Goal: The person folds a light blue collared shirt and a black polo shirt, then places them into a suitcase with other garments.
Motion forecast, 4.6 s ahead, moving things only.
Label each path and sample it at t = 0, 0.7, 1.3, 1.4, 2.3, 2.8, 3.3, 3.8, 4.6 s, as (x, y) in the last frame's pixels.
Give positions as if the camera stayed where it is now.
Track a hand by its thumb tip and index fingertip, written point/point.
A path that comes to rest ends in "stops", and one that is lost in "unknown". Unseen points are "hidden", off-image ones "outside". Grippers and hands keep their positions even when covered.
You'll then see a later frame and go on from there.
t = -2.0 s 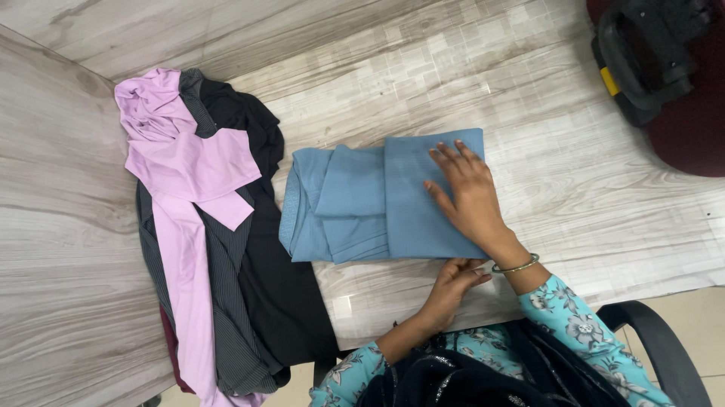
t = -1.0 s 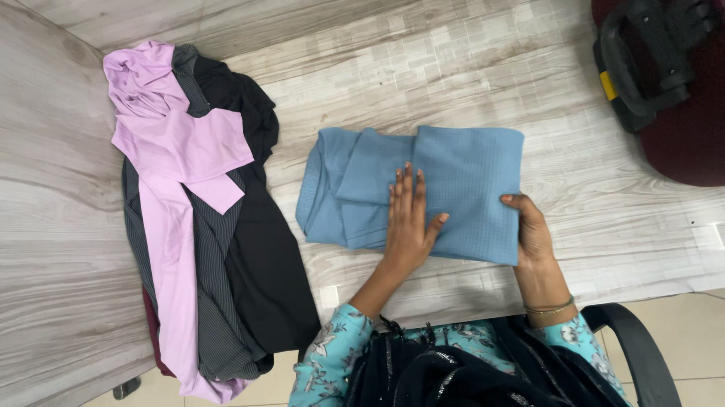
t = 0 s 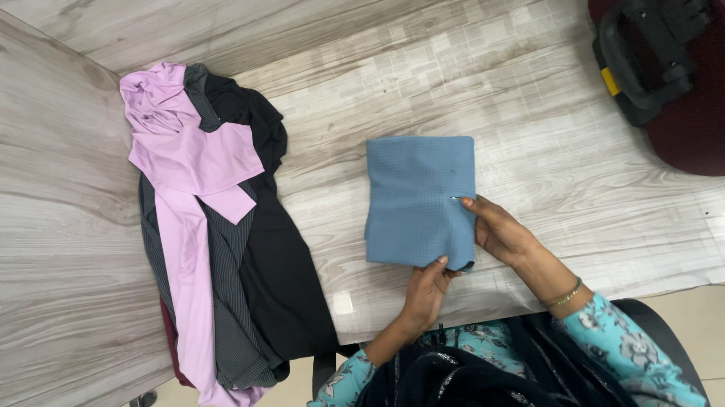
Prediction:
light blue zip-collar shirt: (420, 201) (464, 164) (459, 172) (457, 172) (458, 172) (457, 172) (458, 171) (457, 172) (451, 175)
left hand: (443, 256)/(451, 250) (454, 266)/(464, 241) (446, 192)/(444, 161) (444, 193)/(442, 162) (443, 191)/(441, 163) (443, 191)/(440, 162) (444, 191)/(441, 162) (481, 168)/(472, 154) (454, 155)/(457, 141)
right hand: (463, 201)/(464, 197) (448, 212)/(432, 170) (493, 175)/(486, 153) (504, 157)/(487, 135) (492, 162)/(480, 144) (495, 168)/(483, 155) (492, 174)/(484, 165) (517, 149)/(494, 138) (480, 171)/(477, 156)

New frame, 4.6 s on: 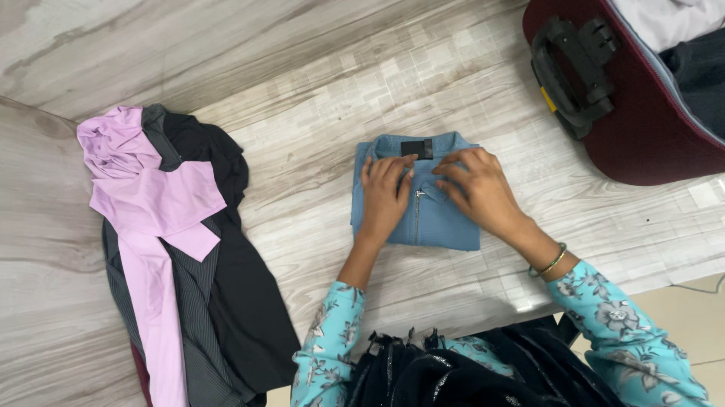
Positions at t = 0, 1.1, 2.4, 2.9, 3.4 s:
light blue zip-collar shirt: (417, 192) (421, 189) (422, 201) outside outside
left hand: (417, 173)/(418, 160) (391, 180)/(385, 160) (365, 193)/(357, 194) (464, 115)/(449, 58) outside
right hand: (443, 186)/(439, 172) (429, 218)/(424, 200) (454, 203)/(470, 187) (691, 75)/outside outside

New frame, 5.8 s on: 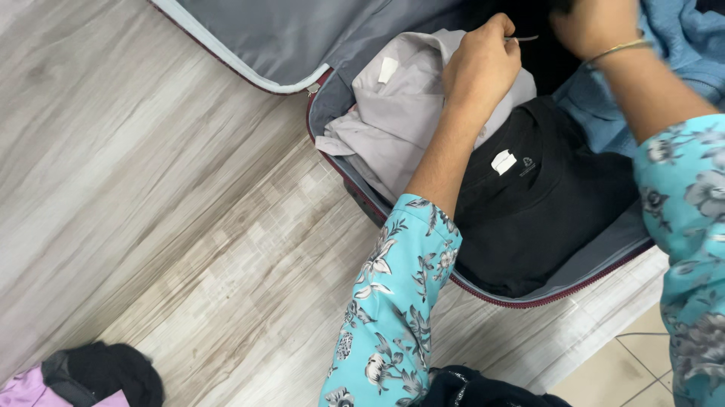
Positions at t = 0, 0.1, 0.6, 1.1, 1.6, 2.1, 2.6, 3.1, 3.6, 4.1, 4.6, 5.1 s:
light blue zip-collar shirt: (663, 68) (663, 68) (663, 68) (650, 86) (648, 94) (591, 101) (591, 101) hidden hidden hidden hidden hidden
left hand: (515, 39)/(510, 29) (516, 42)/(512, 32) (508, 51)/(507, 27) (526, 49)/(518, 30) (605, 159)/(597, 127) (496, 206)/(507, 175) (275, 343)/(272, 329) (350, 395)/(346, 375) outside outside outside outside

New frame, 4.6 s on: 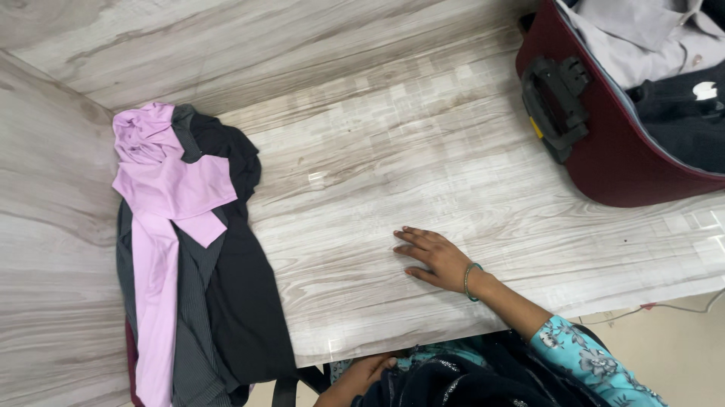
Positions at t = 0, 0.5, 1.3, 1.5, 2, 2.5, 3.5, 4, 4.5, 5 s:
black Amazon Pay polo shirt: (244, 258) (244, 258) (244, 258) (244, 258) (244, 258) (244, 258) (244, 258) (248, 244) (407, 201) (422, 202)
pink long-sleeved shirt: (162, 201) (162, 201) (162, 201) (162, 201) (163, 199) (262, 216) (177, 204) (140, 201) (155, 206) (155, 206)
left hand: (390, 363)/(394, 358) (351, 387)/(346, 387) (333, 398)/(333, 386) (312, 375)/(318, 364) (194, 201)/(181, 195) (361, 235)/(366, 223) (176, 193)/(152, 176) (225, 205)/(208, 186) (207, 211)/(188, 193) (355, 205)/(347, 193)
right hand: (407, 273)/(397, 250) (405, 266)/(398, 250) (398, 254)/(394, 244) (389, 246)/(385, 236) (377, 236)/(373, 229) (382, 229)/(376, 218) (262, 193)/(249, 174) (250, 213)/(253, 201) (484, 163)/(494, 145) (499, 182)/(534, 156)

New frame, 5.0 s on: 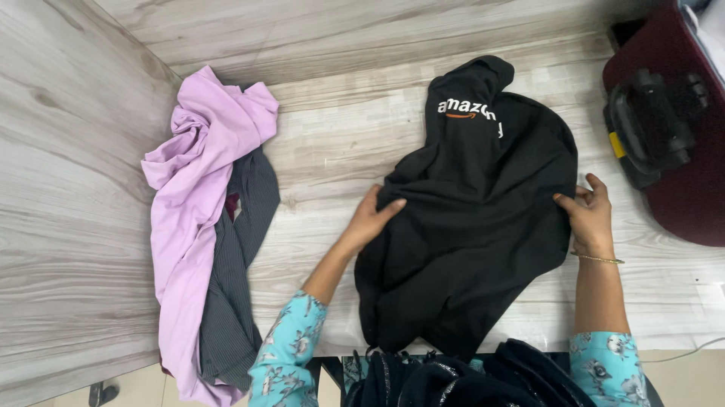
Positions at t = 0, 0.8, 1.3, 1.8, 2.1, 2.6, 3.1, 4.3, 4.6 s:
black Amazon Pay polo shirt: (473, 209) (485, 253) (453, 191) (448, 187) (449, 186) (449, 172) (434, 251) (440, 259) (455, 284)
left hand: (402, 204)/(392, 190) (430, 252)/(430, 238) (419, 156)/(407, 114) (416, 217)/(398, 186) (410, 259)/(385, 239) (416, 200)/(421, 200) (348, 308)/(332, 294) (377, 239)/(358, 209) (386, 255)/(370, 226)
right hand: (557, 197)/(599, 173) (535, 231)/(495, 194) (601, 177)/(515, 157) (500, 214)/(502, 193) (456, 247)/(451, 215) (487, 214)/(495, 223) (646, 269)/(668, 265) (461, 210)/(468, 181) (470, 226)/(472, 198)

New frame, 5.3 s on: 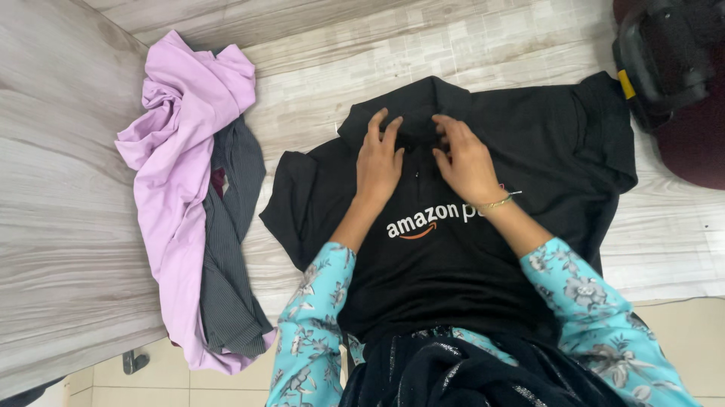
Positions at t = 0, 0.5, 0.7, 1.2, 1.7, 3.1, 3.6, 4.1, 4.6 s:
left hand: (402, 149)/(399, 126) (417, 180)/(410, 178) (422, 185)/(413, 183) (420, 179)/(417, 180) (422, 179)/(418, 180) (417, 175)/(417, 171) (417, 174)/(414, 174) (414, 176)/(406, 159) (411, 171)/(408, 157)
right hand: (435, 152)/(437, 124) (440, 182)/(443, 161) (444, 182)/(444, 169) (435, 184)/(435, 166) (440, 183)/(439, 174) (432, 183)/(423, 175) (419, 177)/(421, 164) (423, 173)/(427, 172) (441, 158)/(438, 152)

